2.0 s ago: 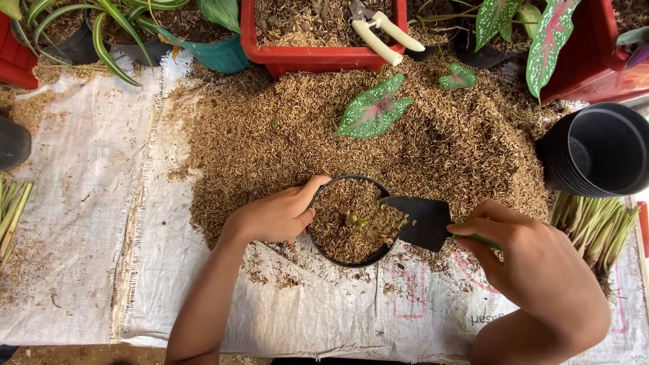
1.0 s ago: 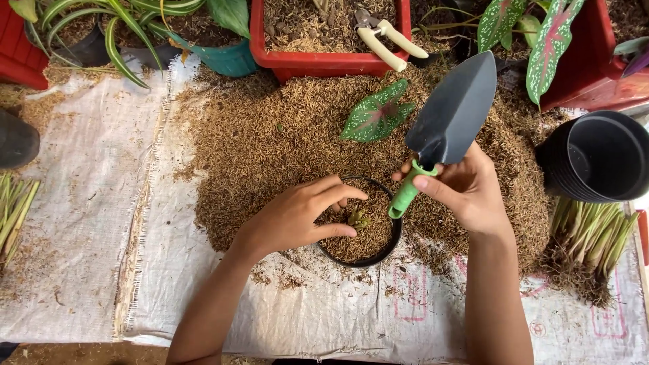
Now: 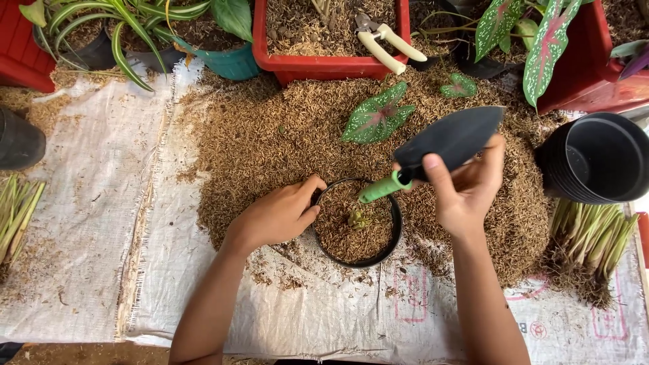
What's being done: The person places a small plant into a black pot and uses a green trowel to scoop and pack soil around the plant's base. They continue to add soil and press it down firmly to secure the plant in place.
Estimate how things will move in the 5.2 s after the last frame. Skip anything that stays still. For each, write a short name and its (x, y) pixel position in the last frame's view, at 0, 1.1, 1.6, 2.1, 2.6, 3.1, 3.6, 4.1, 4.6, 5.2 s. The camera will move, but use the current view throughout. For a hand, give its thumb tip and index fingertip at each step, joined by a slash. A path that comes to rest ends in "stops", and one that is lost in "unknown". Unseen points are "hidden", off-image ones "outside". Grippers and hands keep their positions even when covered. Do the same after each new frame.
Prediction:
black trowel with green handle: (431, 154) (410, 170) (383, 169) (383, 176) (418, 176) (454, 193) (443, 194) (429, 203) (449, 204) (439, 210)
left hand: (313, 212)/(321, 191) (317, 192)/(340, 172) (321, 198)/(335, 179) (323, 194)/(339, 179) (333, 195)/(343, 169) (315, 214)/(336, 177) (317, 217)/(350, 180) (330, 268)/(345, 179) stops
right hand: (426, 147)/(460, 123) (404, 174)/(442, 153) (384, 168)/(413, 124) (382, 178)/(411, 145) (412, 176)/(434, 165) (487, 181)/(508, 150) (499, 178)/(467, 164) (491, 192)/(433, 182) (529, 189)/(455, 183) (513, 201)/(445, 192)

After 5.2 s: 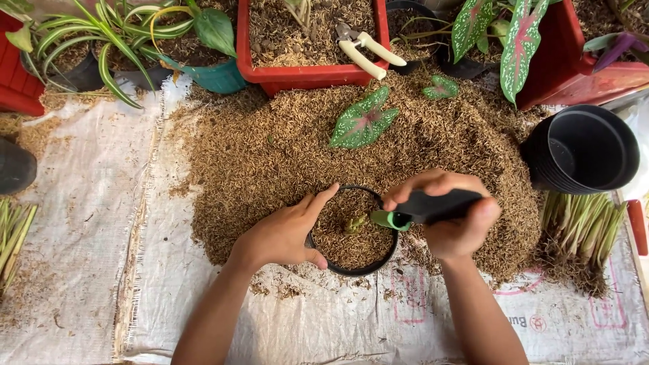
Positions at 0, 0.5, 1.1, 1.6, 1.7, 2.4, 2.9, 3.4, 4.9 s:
black trowel with green handle: (424, 208) (419, 196) (404, 208) (413, 208) (398, 202) (410, 205) (408, 208) (423, 209) (403, 216)
left hand: (322, 271)/(335, 184) (324, 272)/(335, 188) (324, 272)/(335, 187) (323, 266)/(333, 184) (323, 267)/(334, 184) (325, 270)/(335, 183) (333, 285)/(359, 184) (343, 285)/(359, 186) (346, 282)/(347, 177)
right hand: (492, 195)/(429, 190) (485, 186)/(424, 180) (457, 186)/(401, 189) (475, 184)/(414, 187) (447, 179)/(394, 182) (470, 195)/(413, 190) (460, 191)/(403, 189) (494, 204)/(430, 195) (424, 194)/(391, 205)

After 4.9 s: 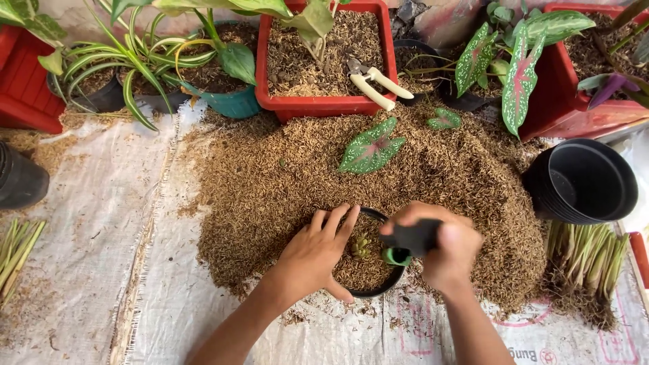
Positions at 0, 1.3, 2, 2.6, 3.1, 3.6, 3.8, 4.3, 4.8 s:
black trowel with green handle: (411, 239) (433, 231) (413, 228) (412, 233) (403, 225) (410, 234) (421, 237) (441, 224) (437, 217)
right hand: (431, 218)/(399, 228) (501, 223)/(442, 215) (465, 207)/(417, 206) (467, 220)/(416, 215) (463, 217)/(410, 210) (458, 225)/(416, 221) (481, 228)/(426, 224) (507, 211)/(450, 207) (506, 208)/(453, 195)

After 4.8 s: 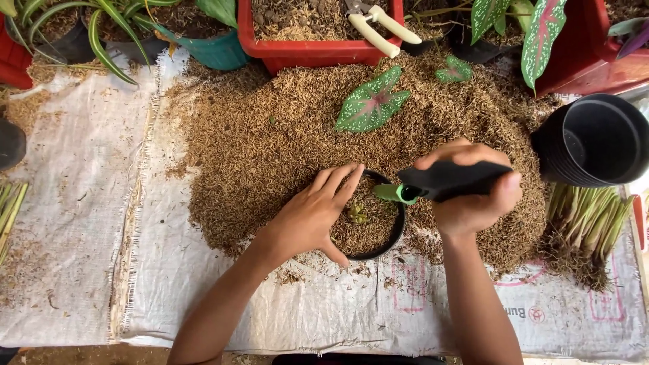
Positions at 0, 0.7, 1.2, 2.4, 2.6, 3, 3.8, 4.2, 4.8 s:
black trowel with green handle: (436, 182) (419, 179) (424, 184) (413, 196) (427, 200) (419, 197) (409, 195) (442, 193) (419, 184)
left hand: (344, 270)/(361, 161) (370, 261)/(346, 166) (340, 267)/(353, 169) (353, 264)/(341, 173) (349, 265)/(343, 171) (342, 264)/(351, 173) (348, 265)/(357, 170) (340, 267)/(359, 170) (338, 264)/(364, 166)
right hand: (515, 173)/(456, 159) (481, 169)/(425, 157) (481, 157)/(426, 158) (464, 169)/(408, 173) (493, 182)/(429, 180) (482, 182)/(422, 181) (463, 180)/(404, 179) (508, 176)/(445, 173) (477, 170)/(419, 166)

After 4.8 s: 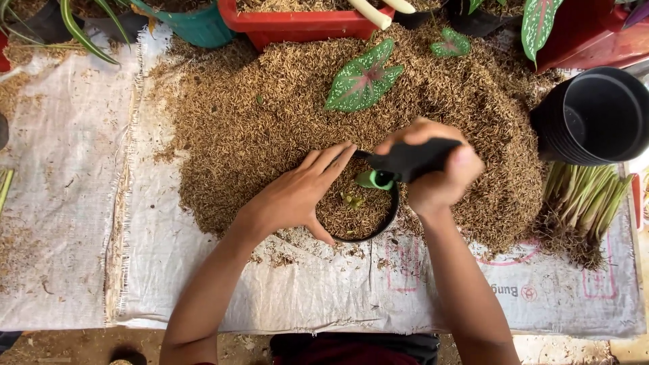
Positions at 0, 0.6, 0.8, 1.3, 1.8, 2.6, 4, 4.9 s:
black trowel with green handle: (406, 163) (412, 152) (416, 149) (438, 168) (446, 173) (440, 185) (422, 170) (438, 164)
left hand: (326, 245)/(351, 144) (342, 247)/(348, 145) (343, 244)/(344, 145) (333, 251)/(359, 148) (352, 243)/(348, 131) (360, 197)/(359, 181) (341, 242)/(366, 155) (375, 238)/(356, 134)
right hand: (467, 147)/(407, 143) (483, 131)/(422, 127) (480, 131)/(423, 123) (501, 158)/(450, 147) (539, 164)/(481, 155) (503, 159)/(449, 171) (474, 151)/(428, 149) (505, 139)/(451, 138)

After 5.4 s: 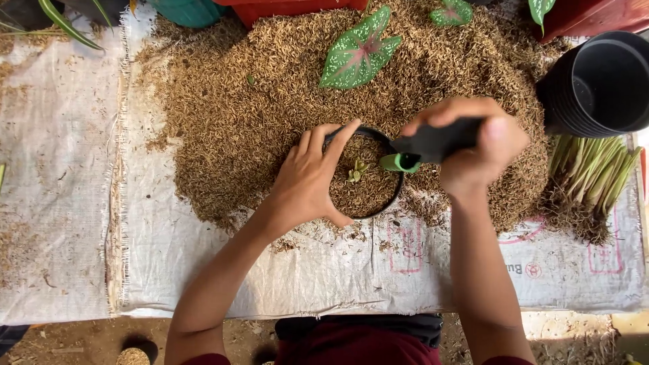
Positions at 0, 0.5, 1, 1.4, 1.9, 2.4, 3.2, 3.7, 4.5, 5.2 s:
black trowel with green handle: (428, 145) (451, 145) (441, 153) (430, 164) (429, 202) (405, 208) (374, 221) (369, 214) (404, 204) (422, 159)
left hand: (347, 228)/(355, 116) (353, 230)/(358, 113) (347, 229)/(348, 112) (338, 235)/(346, 115) (333, 228)/(346, 121) (332, 227)/(347, 119) (329, 226)/(348, 120) (329, 225)/(348, 119) (332, 224)/(347, 123) (337, 227)/(347, 120)
right hand: (487, 121)/(434, 122) (540, 127)/(473, 121) (514, 124)/(455, 129) (493, 131)/(435, 135) (501, 186)/(441, 209) (461, 206)/(405, 222) (417, 234)/(362, 238) (394, 215)/(368, 208) (452, 201)/(392, 201) (484, 136)/(440, 136)

